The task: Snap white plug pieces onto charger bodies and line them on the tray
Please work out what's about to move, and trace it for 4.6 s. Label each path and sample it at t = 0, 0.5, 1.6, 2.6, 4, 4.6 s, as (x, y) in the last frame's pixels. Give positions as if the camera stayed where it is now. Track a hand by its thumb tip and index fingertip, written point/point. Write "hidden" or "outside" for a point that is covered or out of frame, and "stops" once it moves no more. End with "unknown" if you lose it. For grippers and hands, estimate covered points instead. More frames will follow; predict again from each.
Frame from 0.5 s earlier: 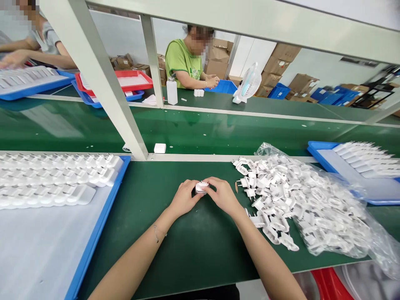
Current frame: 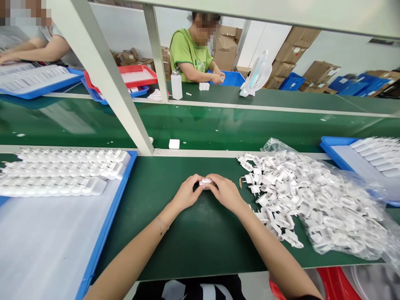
white charger body: (205, 184) (111, 195) (105, 188) stops
white plug piece: (206, 181) (99, 204) (96, 185) stops
white charger body: (174, 144) (174, 144) (174, 144) (200, 191) (199, 198) (203, 197)
white charger body: (126, 149) (126, 149) (179, 141) (187, 176) stops
white plug piece: hidden hidden hidden (234, 177) (206, 193) (208, 192)
left hand: (204, 187)/(206, 184) (114, 198)/(110, 193) (183, 143)/(180, 140) (204, 194)/(198, 187) (207, 200)/(204, 196) (205, 197)/(207, 195)
right hand: (208, 185)/(204, 183) (195, 155)/(197, 144) (255, 159)/(252, 147) (237, 174)/(234, 173) (211, 195)/(205, 192) (212, 194)/(205, 194)

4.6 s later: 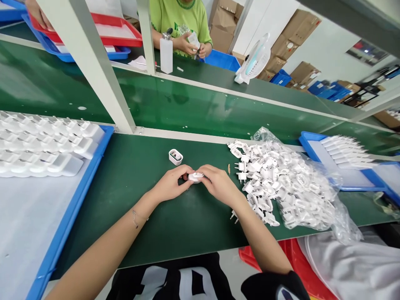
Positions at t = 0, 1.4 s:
white charger body: (195, 178) (215, 198)
left hand: (193, 180)/(195, 178) (195, 199)/(196, 176)
right hand: (202, 177)/(193, 176) (209, 190)/(200, 173)

